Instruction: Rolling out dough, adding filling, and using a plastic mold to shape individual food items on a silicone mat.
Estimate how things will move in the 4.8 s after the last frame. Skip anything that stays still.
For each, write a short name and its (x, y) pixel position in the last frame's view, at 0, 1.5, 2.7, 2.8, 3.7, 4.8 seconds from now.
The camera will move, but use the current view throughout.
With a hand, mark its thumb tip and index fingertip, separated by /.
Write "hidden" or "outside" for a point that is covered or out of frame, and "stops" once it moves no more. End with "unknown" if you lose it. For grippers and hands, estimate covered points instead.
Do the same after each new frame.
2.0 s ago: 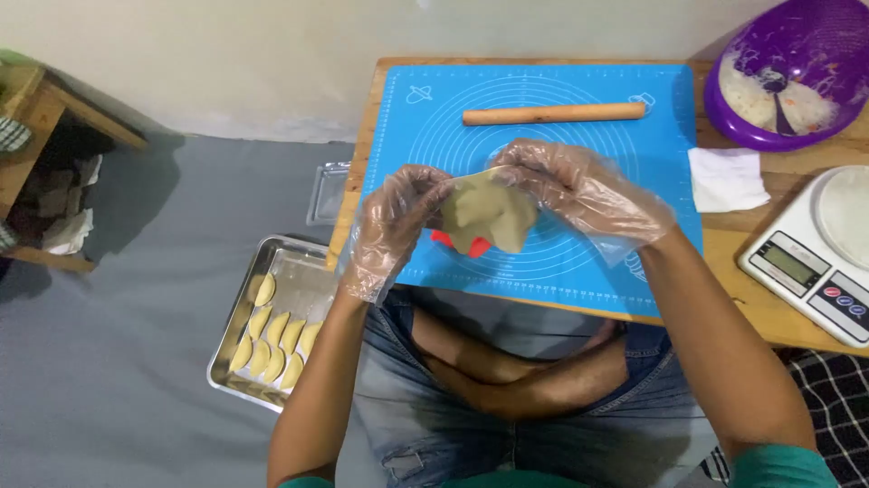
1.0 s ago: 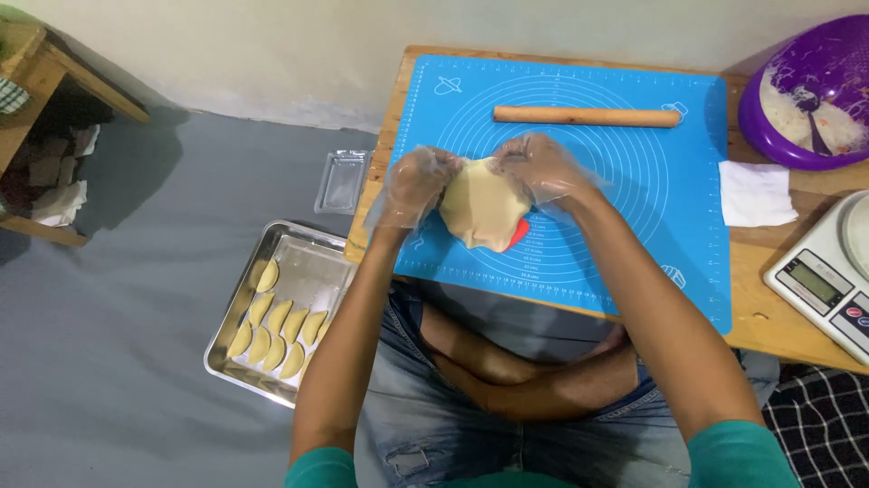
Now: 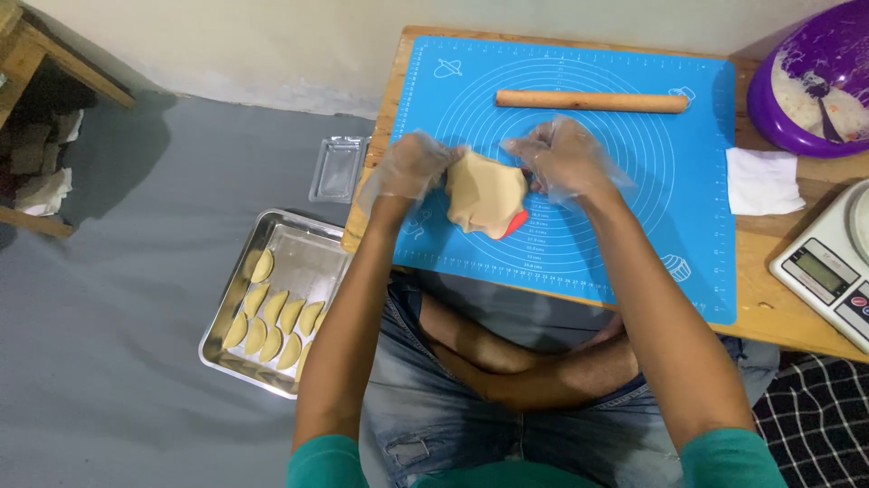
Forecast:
flat round dough sheet: (485, 194) (481, 180) (552, 226) (554, 235) (554, 194) (544, 195)
red plastic dumpling mold: (493, 209) (494, 188) (573, 225) (574, 233) (591, 187) (578, 191)
left hand: (466, 142)/(446, 167) (444, 181)/(452, 219) (488, 182)/(537, 201) (492, 186)/(529, 200) (497, 180)/(529, 172) (478, 176)/(519, 171)
right hand: (509, 145)/(519, 161) (506, 205)/(524, 198) (604, 242)/(607, 212) (608, 239)/(607, 213) (610, 221)/(591, 229) (611, 240)/(627, 194)

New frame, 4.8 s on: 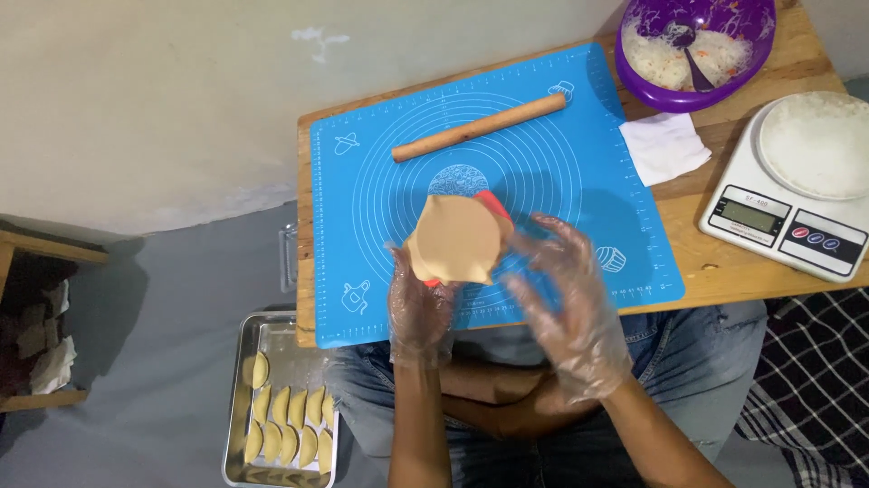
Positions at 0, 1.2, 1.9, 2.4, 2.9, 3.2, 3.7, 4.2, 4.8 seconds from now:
flat round dough sheet: (455, 239) (444, 122) (455, 136) (454, 137) (450, 135) (450, 135) (441, 131) (455, 145) (454, 162)
red plastic dumpling mold: (462, 240) (451, 131) (461, 145) (464, 145) (460, 144) (459, 143) (451, 141) (463, 152) (461, 175)
left hand: (383, 246)/(427, 223) (413, 68)/(448, 95) (403, 99)/(455, 95) (394, 113)/(438, 117) (392, 112)/(421, 132) (388, 113)/(425, 125) (382, 108)/(435, 110) (402, 110)/(443, 118) (419, 116)/(442, 145)
right hand: (505, 277)/(505, 229) (458, 170)/(435, 127) (457, 177)/(445, 139) (470, 158)/(464, 115) (455, 171)/(449, 133) (464, 160)/(467, 122) (454, 170)/(455, 136) (488, 158)/(468, 143) (474, 183)/(452, 182)

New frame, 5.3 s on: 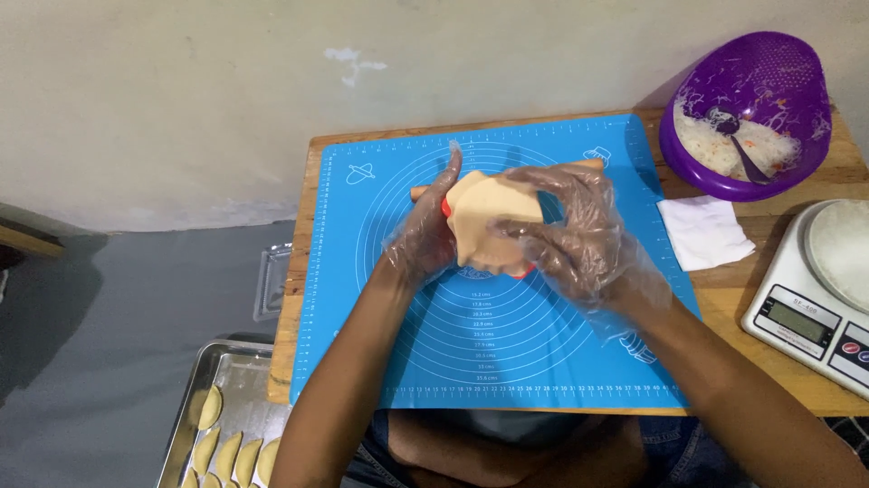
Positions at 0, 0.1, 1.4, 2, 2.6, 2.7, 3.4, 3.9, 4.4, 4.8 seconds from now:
flat round dough sheet: (492, 221) (491, 219) (492, 218) (492, 220) (491, 211) (490, 209) (486, 201) (484, 194) (478, 186) (476, 185)
red plastic dumpling mold: (489, 232) (488, 231) (489, 229) (489, 229) (489, 218) (490, 216) (488, 208) (489, 200) (482, 193) (480, 192)
left hand: (447, 158)/(472, 199) (450, 159)/(472, 200) (448, 160)/(457, 192) (450, 158)/(480, 196) (443, 148)/(445, 193) (437, 147)/(449, 189) (438, 144)/(450, 176) (437, 128)/(459, 150) (418, 129)/(482, 144) (418, 128)/(473, 145)
right hand: (527, 251)/(491, 233) (508, 259)/(477, 240) (499, 258)/(476, 212) (515, 250)/(478, 211) (518, 241)/(492, 210) (513, 234)/(490, 192) (516, 223)/(504, 172) (506, 223)/(502, 188) (505, 227)/(503, 189) (509, 216)/(516, 183)

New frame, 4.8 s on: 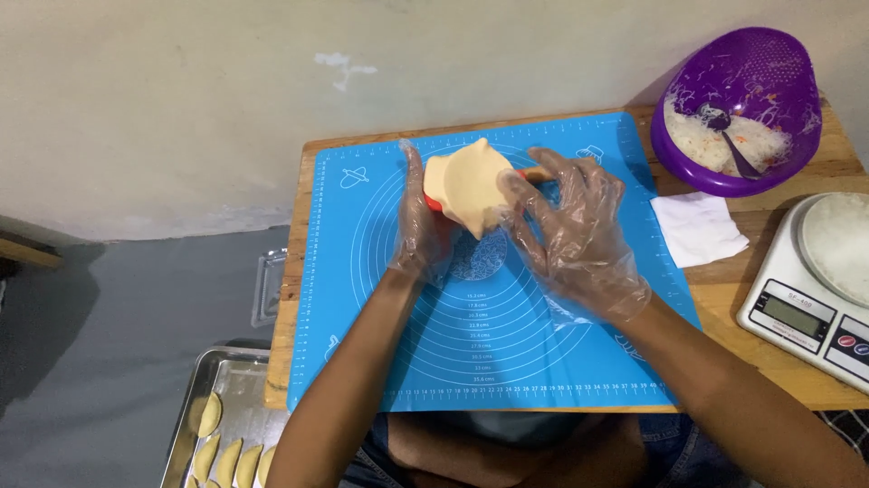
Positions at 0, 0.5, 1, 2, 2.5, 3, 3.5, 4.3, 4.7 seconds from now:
flat round dough sheet: (468, 186) (466, 184) (478, 214) (482, 232) (482, 234) (483, 233) (483, 220) (476, 201) (473, 193)
red plastic dumpling mold: (472, 192) (470, 192) (478, 224) (483, 240) (482, 243) (482, 242) (482, 229) (479, 208) (478, 198)
left hand: (409, 130)/(466, 146) (402, 138)/(459, 148) (445, 154)/(486, 182) (449, 163)/(473, 200) (462, 151)/(499, 200) (461, 155)/(508, 199) (441, 161)/(464, 193) (433, 137)/(448, 160) (424, 130)/(446, 154)
right hand: (502, 216)/(508, 183) (486, 227)/(493, 203) (510, 242)/(485, 227) (508, 256)/(478, 244) (508, 255)/(469, 233) (504, 245)/(469, 222) (501, 235)/(472, 209) (506, 222)/(498, 176) (497, 223)/(493, 188)

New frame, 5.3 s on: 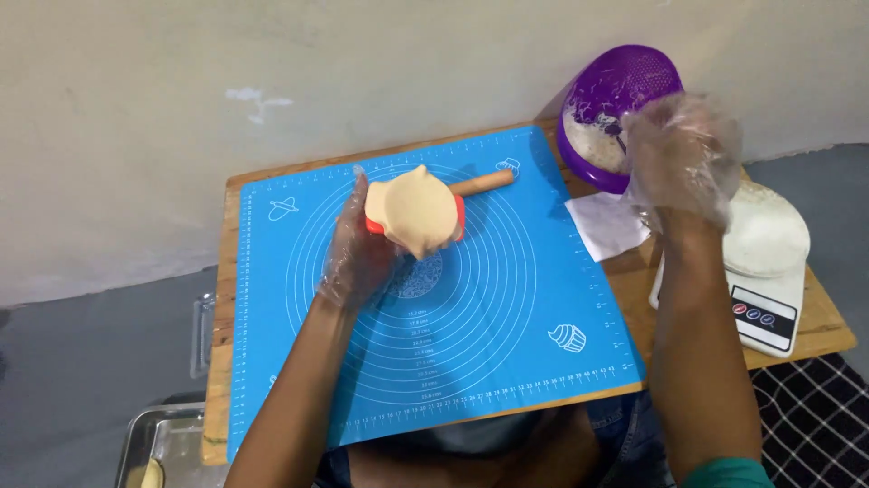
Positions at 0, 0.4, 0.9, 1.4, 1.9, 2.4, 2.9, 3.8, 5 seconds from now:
flat round dough sheet: (414, 210) (433, 213) (425, 196) (474, 140) (507, 155) (505, 158) (494, 155) (485, 154) (511, 168)
red plastic dumpling mold: (417, 218) (435, 220) (429, 205) (478, 149) (508, 162) (507, 166) (497, 164) (488, 162) (513, 177)
metal spoon: (618, 134) (645, 131) (751, 109) (719, 120) (702, 114) (677, 112) (658, 113) (664, 117) (726, 62)
spoonful of white noodle filling: hidden hidden hidden hidden hidden (588, 115) (583, 123) (585, 115) (639, 55)
left hand: (358, 172)/(421, 175) (381, 172)/(431, 180) (375, 143)/(435, 152) (420, 110)/(462, 105) (449, 119)/(491, 121) (444, 130)/(485, 128) (431, 133)/(476, 128) (423, 134)/(469, 128) (450, 122)/(508, 133)
right hand: (631, 109)/(652, 136) (637, 119)/(660, 136) (739, 72)/(735, 119) (722, 98)/(717, 125) (737, 97)/(694, 108) (703, 101)/(670, 107) (703, 96)/(665, 98) (699, 112)/(690, 125) (778, 63)/(769, 83)

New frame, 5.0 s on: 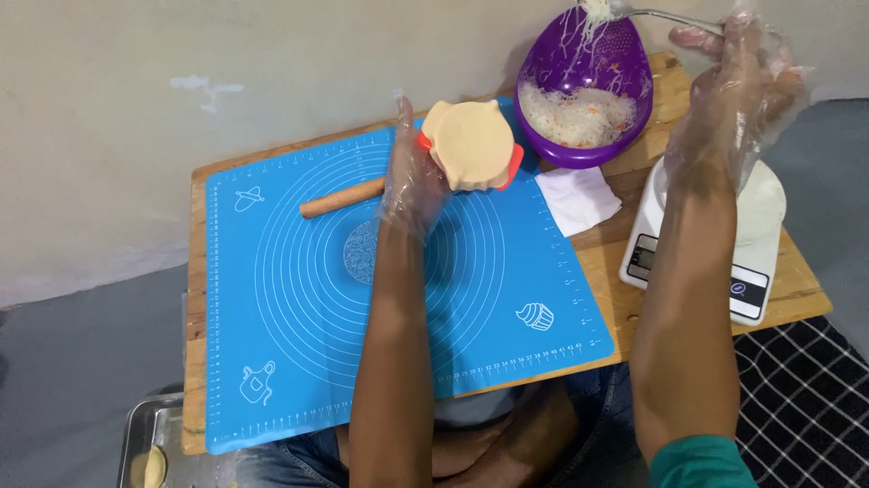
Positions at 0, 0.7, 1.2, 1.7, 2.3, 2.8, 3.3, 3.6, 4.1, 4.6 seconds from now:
flat round dough sheet: (470, 144) (470, 169) (463, 174) (466, 177) (468, 178) (471, 179) (470, 180) (467, 178) (469, 182) (462, 170)
red plastic dumpling mold: (472, 153) (473, 176) (466, 181) (468, 185) (468, 186) (472, 188) (470, 188) (469, 186) (471, 189) (465, 178)
metal spoon: (665, 16) (537, 91) (526, 116) (541, 110) (536, 123) (530, 118) (546, 123) (535, 140) (560, 114) (637, 86)
spoonful of white noodle filling: (595, 12) (465, 127) (470, 174) (473, 184) (474, 193) (479, 198) (478, 200) (477, 199) (476, 198) (469, 181)
left hand: (398, 98)/(467, 106) (410, 103)/(480, 123) (414, 105)/(458, 143) (423, 103)/(451, 155) (424, 102)/(442, 157) (429, 104)/(439, 167) (429, 103)/(449, 159) (425, 105)/(456, 159) (430, 105)/(447, 166) (407, 101)/(463, 138)
right hand: (740, 12)/(732, 36) (585, 38)/(560, 105) (638, 95)/(599, 91) (626, 57)/(592, 69) (601, 92)/(612, 108) (647, 87)/(601, 75) (604, 85)/(594, 80) (576, 107)/(581, 95) (609, 54)/(622, 79) (694, 43)/(683, 82)

